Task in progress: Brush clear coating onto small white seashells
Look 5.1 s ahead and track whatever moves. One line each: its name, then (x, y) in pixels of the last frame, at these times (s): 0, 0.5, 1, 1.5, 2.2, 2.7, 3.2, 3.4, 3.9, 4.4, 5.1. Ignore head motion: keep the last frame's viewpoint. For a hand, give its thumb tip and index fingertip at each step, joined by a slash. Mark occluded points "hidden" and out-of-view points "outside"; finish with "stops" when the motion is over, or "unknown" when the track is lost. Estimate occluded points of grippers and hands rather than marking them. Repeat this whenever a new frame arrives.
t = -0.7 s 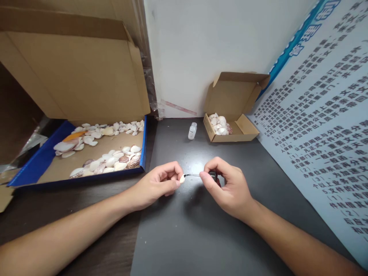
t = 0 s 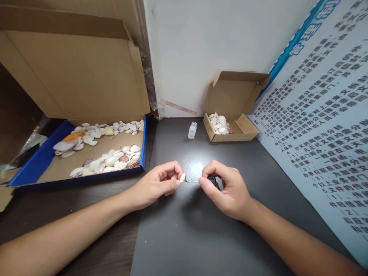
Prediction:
small white seashell: (182, 178) (182, 178) (182, 178) (182, 176) (178, 170) (180, 171) (180, 170) (181, 171) (182, 170) (180, 172) (180, 174)
black-capped applicator brush: (203, 180) (204, 181) (204, 180) (201, 182) (198, 175) (201, 174) (200, 172) (200, 173) (203, 171) (201, 171) (192, 176)
left hand: (185, 181)/(179, 183) (185, 181)/(179, 183) (185, 181)/(179, 182) (184, 179)/(179, 181) (180, 171)/(175, 176) (180, 172)/(175, 175) (181, 171)/(177, 174) (182, 173)/(178, 176) (183, 172)/(178, 176) (181, 172)/(177, 176) (181, 175)/(177, 179)
right hand: (200, 180)/(207, 186) (204, 177)/(210, 185) (201, 176)/(207, 184) (200, 179)/(206, 186) (197, 176)/(203, 181) (197, 174)/(201, 177) (197, 172)/(201, 176) (197, 173)/(201, 176) (203, 165)/(203, 174) (203, 159)/(199, 171) (195, 172)/(193, 172)

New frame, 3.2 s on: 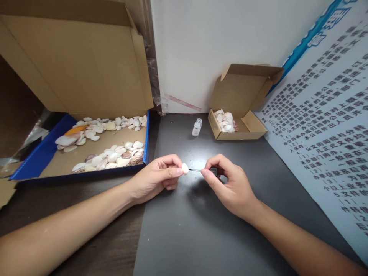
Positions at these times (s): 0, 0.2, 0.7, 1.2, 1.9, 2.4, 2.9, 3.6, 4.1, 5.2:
small white seashell: (185, 169) (186, 171) (187, 169) (185, 171) (186, 173) (179, 158) (177, 153) stops
black-capped applicator brush: (206, 171) (207, 173) (209, 171) (207, 171) (197, 175) (201, 167) (196, 163) (196, 162) (195, 165) (197, 165)
left hand: (186, 170)/(182, 173) (187, 172)/(183, 175) (189, 171)/(183, 175) (187, 171)/(182, 175) (186, 174)/(182, 179) (178, 159)/(174, 163) (177, 151)/(173, 155) (174, 154)/(169, 156) stops
right hand: (203, 171)/(207, 175) (203, 173)/(207, 176) (210, 164)/(209, 174) (209, 158)/(205, 170) (200, 171)/(198, 171) (205, 166)/(203, 164) (199, 163)/(201, 164) (196, 164)/(200, 164) (193, 167)/(196, 166) (194, 168)/(199, 169)

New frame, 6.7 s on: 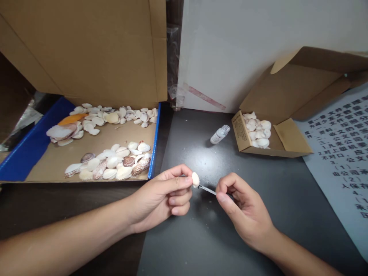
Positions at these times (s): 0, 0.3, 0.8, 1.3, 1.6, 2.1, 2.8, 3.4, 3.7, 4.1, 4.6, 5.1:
small white seashell: (195, 179) (195, 177) (196, 178) (194, 177) (193, 178) (194, 184) (196, 188) (195, 190) stops
black-capped applicator brush: (217, 195) (220, 194) (218, 197) (218, 195) (219, 198) (217, 190) (220, 203) (222, 197) (222, 193) (222, 193) (224, 192) (225, 193)
left hand: (195, 179)/(188, 184) (193, 176)/(189, 182) (194, 177)/(189, 183) (193, 177)/(188, 182) (192, 178)/(189, 182) (193, 183)/(188, 188) (195, 189)/(190, 192) (194, 192)/(190, 194) (195, 192)/(189, 195) (195, 190)/(188, 192) (197, 193)/(190, 193) (196, 193)/(189, 194)
right hand: (216, 193)/(222, 201) (220, 195)/(225, 202) (214, 197)/(222, 203) (214, 197)/(221, 201) (214, 199)/(222, 201) (215, 192)/(221, 197) (218, 203)/(222, 205) (221, 195)/(223, 203) (219, 193)/(221, 200) (221, 193)/(223, 200) (225, 193)/(226, 201) (225, 192)/(227, 200)

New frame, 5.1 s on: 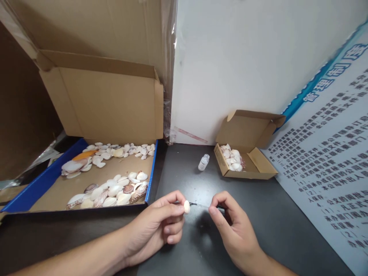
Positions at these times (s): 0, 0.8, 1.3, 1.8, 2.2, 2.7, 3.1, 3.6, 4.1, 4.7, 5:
small white seashell: (187, 206) (188, 208) (188, 208) (189, 209) (189, 209) (189, 209) (189, 211) (188, 213) (189, 218) (188, 213) (189, 212)
black-capped applicator brush: (210, 208) (211, 212) (213, 217) (210, 212) (209, 213) (207, 211) (210, 211) (212, 209) (210, 213) (210, 209) (211, 209)
left hand: (186, 208)/(180, 210) (187, 209)/(183, 211) (188, 209)/(183, 213) (190, 211)/(183, 213) (188, 210)/(182, 213) (189, 211)/(183, 214) (188, 213)/(182, 214) (189, 214)/(182, 216) (192, 217)/(182, 221) (191, 214)/(182, 217) (190, 212)/(183, 216)
right hand: (210, 207)/(213, 215) (208, 211)/(211, 219) (213, 208)/(212, 219) (213, 208)/(205, 217) (209, 208)/(204, 219) (207, 210)/(205, 217) (209, 211)/(206, 217) stops

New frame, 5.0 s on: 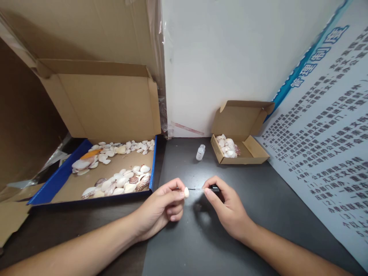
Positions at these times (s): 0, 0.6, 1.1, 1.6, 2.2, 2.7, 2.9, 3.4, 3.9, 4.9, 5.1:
black-capped applicator brush: (206, 189) (204, 192) (204, 193) (204, 196) (203, 199) (202, 196) (202, 200) (206, 195) (205, 193) (206, 196) (207, 192)
right hand: (205, 190)/(205, 197) (202, 192)/(202, 198) (202, 193)/(202, 198) (201, 195)/(201, 201) (202, 198)/(202, 203) (201, 197)/(201, 202) (201, 199)/(201, 205) (203, 197)/(205, 203) (202, 194)/(206, 200) (207, 192)/(209, 201) (208, 190)/(209, 198)

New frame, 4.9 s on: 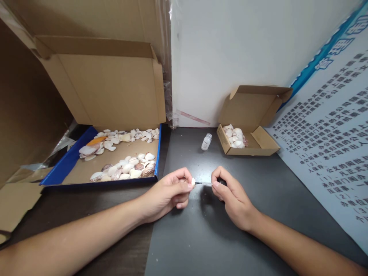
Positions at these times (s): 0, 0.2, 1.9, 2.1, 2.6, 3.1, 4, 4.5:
black-capped applicator brush: (212, 184) (213, 181) (236, 183) (216, 185) (212, 190) (214, 188) (214, 190) (212, 192)
right hand: (213, 180)/(215, 189) (215, 178)/(215, 186) (247, 203)/(244, 216) (217, 188)/(221, 206) (219, 205)/(219, 210) (221, 203)/(220, 205) (222, 202)/(219, 206) (220, 203)/(217, 205)

